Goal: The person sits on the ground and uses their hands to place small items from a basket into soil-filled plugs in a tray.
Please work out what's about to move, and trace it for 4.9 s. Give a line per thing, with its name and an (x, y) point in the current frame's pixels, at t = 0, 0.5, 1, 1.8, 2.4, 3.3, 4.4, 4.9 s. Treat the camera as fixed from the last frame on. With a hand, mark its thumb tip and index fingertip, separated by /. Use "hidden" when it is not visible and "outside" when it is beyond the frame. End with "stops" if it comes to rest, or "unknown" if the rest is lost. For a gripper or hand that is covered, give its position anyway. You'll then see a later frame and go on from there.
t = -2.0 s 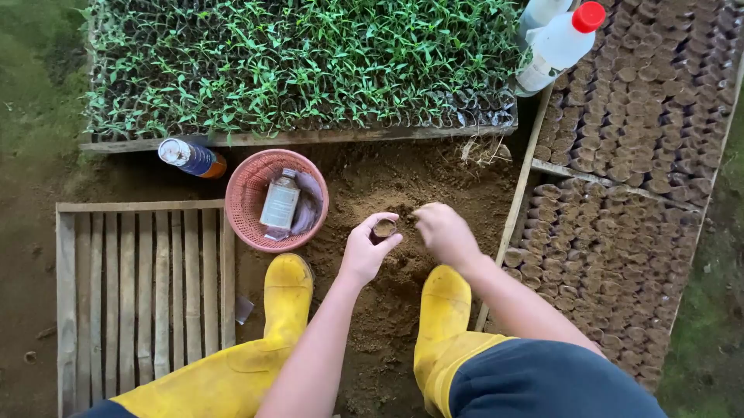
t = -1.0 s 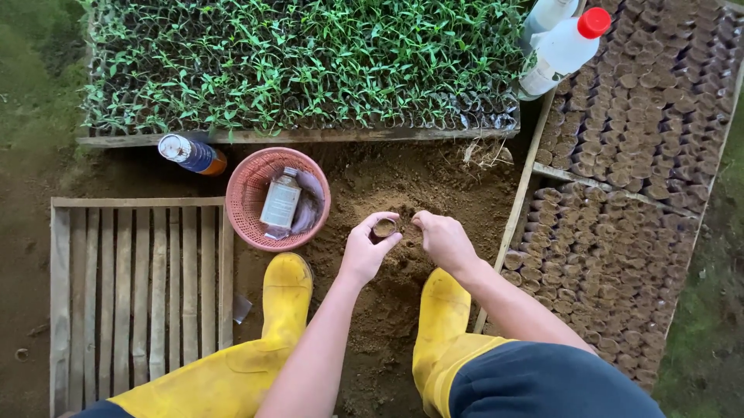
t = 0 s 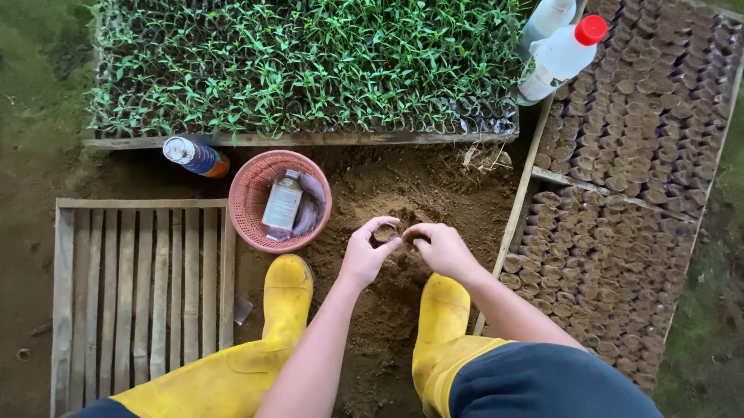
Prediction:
small soil-filled plastic sleeve: (385, 233) (384, 241) (395, 241) (395, 242) (381, 237) (382, 234) (393, 246) (397, 241)
left hand: (400, 240)/(397, 218) (402, 246)/(405, 224) (407, 252)/(411, 227) (407, 253)/(416, 230) (390, 246)/(397, 223) (390, 251)/(397, 222) (404, 256)/(414, 232) (412, 251)/(416, 226)
right hand: (413, 246)/(403, 238) (404, 238)/(383, 236) (401, 233)/(400, 217) (396, 243)/(394, 223) (410, 222)/(411, 238) (410, 239)/(403, 235) (394, 246)/(394, 218) (397, 242)/(400, 217)

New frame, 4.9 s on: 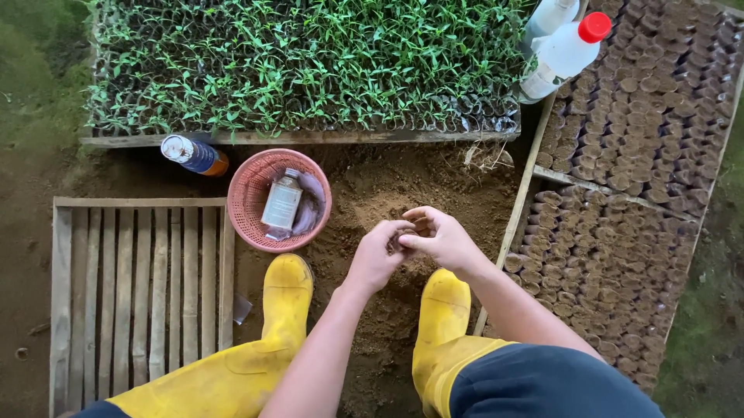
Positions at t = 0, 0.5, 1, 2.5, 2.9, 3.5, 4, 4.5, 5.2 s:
small soil-filled plastic sleeve: (398, 242) (402, 235) (395, 239) (394, 242) (393, 242) (387, 235) (402, 233) (408, 234) (555, 184)
left hand: (413, 251)/(417, 226) (412, 246)/(411, 226) (417, 252)/(416, 227) (416, 251)/(416, 232) (413, 248)/(414, 233) (402, 242)/(407, 225) (411, 243)/(410, 221) (414, 244)/(413, 221) (435, 240)/(441, 216)
right hand: (398, 242)/(401, 217) (407, 228)/(408, 213) (401, 237)/(406, 210) (398, 238)/(400, 208) (400, 240)/(403, 209) (425, 227)/(415, 218) (418, 232)/(418, 224) (426, 233)/(423, 231) (568, 187)/(566, 186)

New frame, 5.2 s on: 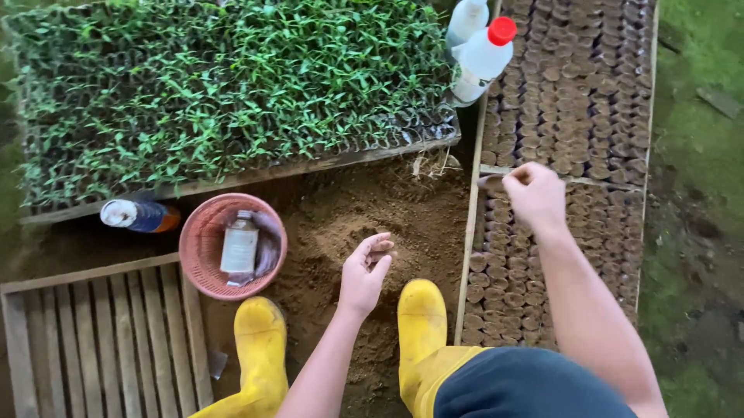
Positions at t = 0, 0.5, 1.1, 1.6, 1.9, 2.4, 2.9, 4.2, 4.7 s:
small soil-filled plastic sleeve: (493, 182) (499, 181) (518, 184) (520, 179) hidden hidden hidden hidden hidden
left hand: (387, 259)/(389, 234) (390, 245)/(394, 225) (385, 233)/(389, 216) (381, 234)/(385, 217) (378, 231)/(383, 218) (367, 237)/(376, 249) (342, 240)/(348, 242) (309, 262)/(313, 259) (300, 270)/(287, 267)
right hand: (505, 183)/(503, 182) (510, 180)/(509, 179) (512, 184)/(513, 184) (507, 177)/(517, 172) (500, 179)/(511, 175) (417, 235)/(414, 236) (340, 241)/(349, 237) (326, 277)/(331, 269) (312, 273)/(306, 267)

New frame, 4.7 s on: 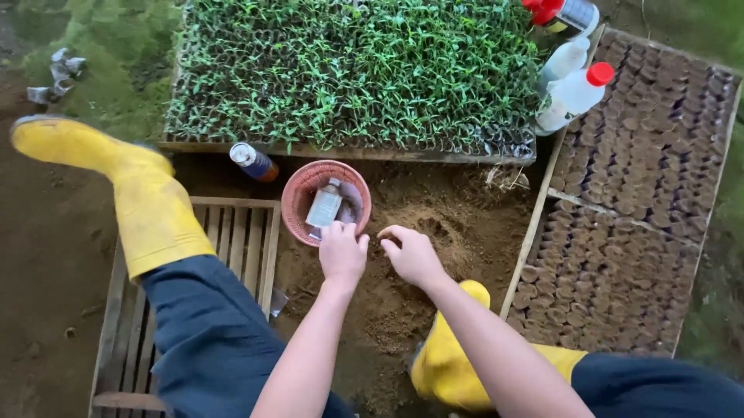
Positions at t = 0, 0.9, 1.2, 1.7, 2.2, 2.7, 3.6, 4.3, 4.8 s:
pink plastic basket: (325, 203) (330, 223) stops
small translucent purple plastic sleeve: hidden hidden hidden hidden (348, 231) (338, 238) (387, 248) (406, 249) (405, 242)
left hand: (365, 238)/(354, 233) (368, 260)/(356, 256) (366, 268)/(355, 268) (364, 226)/(358, 235) (359, 229)/(354, 233) (347, 235)/(338, 240) (391, 253)/(388, 256) (406, 255)/(405, 251) (399, 252)/(398, 234)
right hand: (385, 240)/(379, 234) (386, 252)/(383, 247) (379, 254)/(375, 249) (375, 243)/(374, 242) (371, 241)/(372, 243) (370, 239)/(373, 244) (393, 250)/(385, 235) (410, 255)/(405, 243) (411, 252)/(412, 245)

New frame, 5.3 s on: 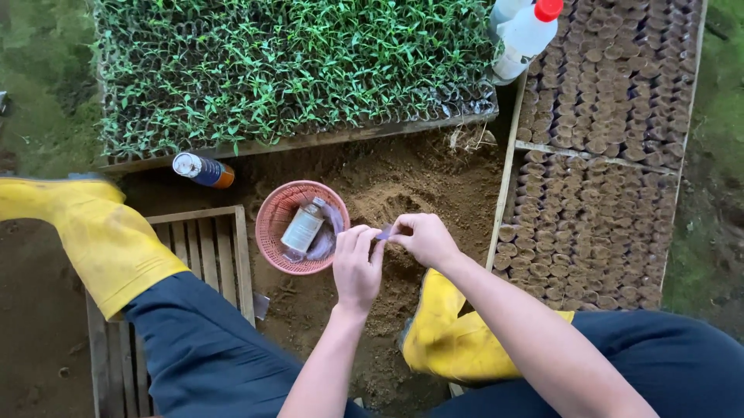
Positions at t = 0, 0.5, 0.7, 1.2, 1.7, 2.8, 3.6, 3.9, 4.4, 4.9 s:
pink plastic basket: (302, 228) (302, 228) (302, 228) (302, 228) (302, 228) (288, 230) (277, 233) stops
small translucent purple plastic sleeve: (384, 233) (385, 232) (386, 229) (391, 224) (378, 235) (365, 261) (361, 239) (385, 228) hidden hidden
left hand: (385, 240)/(379, 232) (387, 233)/(380, 230) (385, 229)/(384, 228) (391, 230)/(391, 226) (382, 242)/(380, 241) (360, 260)/(361, 259) (366, 245)/(367, 242) (386, 245)/(389, 233) (399, 253)/(401, 247) (393, 253)/(397, 242)
right hand: (389, 242)/(390, 237) (394, 238)/(394, 234) (393, 238)/(393, 232) (396, 232)/(393, 232) (396, 264)/(383, 241) (325, 231)/(325, 217) (393, 228)/(389, 230) (416, 227)/(408, 220) (406, 230)/(394, 227) (418, 257)/(409, 237)

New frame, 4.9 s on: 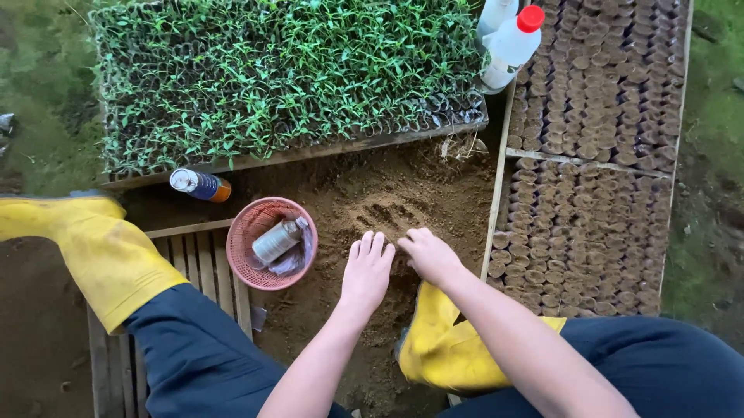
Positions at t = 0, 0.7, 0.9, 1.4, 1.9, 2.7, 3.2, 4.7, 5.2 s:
small translucent purple plastic sleeve: hidden hidden hidden (381, 245) (368, 263) (373, 271) (373, 269) (369, 266) (376, 268)
left hand: (385, 261)/(389, 250) (384, 260)/(385, 253) (389, 261)/(391, 254) (365, 260)/(364, 244) (351, 249)/(371, 244) (362, 250)/(379, 250) (360, 249)/(382, 249) (349, 246)/(375, 253) (358, 244)/(382, 254)
right hand: (412, 265)/(403, 245) (393, 233)/(383, 228) (393, 240)/(388, 229) (394, 243)/(378, 237) (367, 257)/(370, 254) (374, 265)/(375, 255) (373, 276)/(376, 254) (401, 241)/(397, 237) (401, 252)/(392, 245)

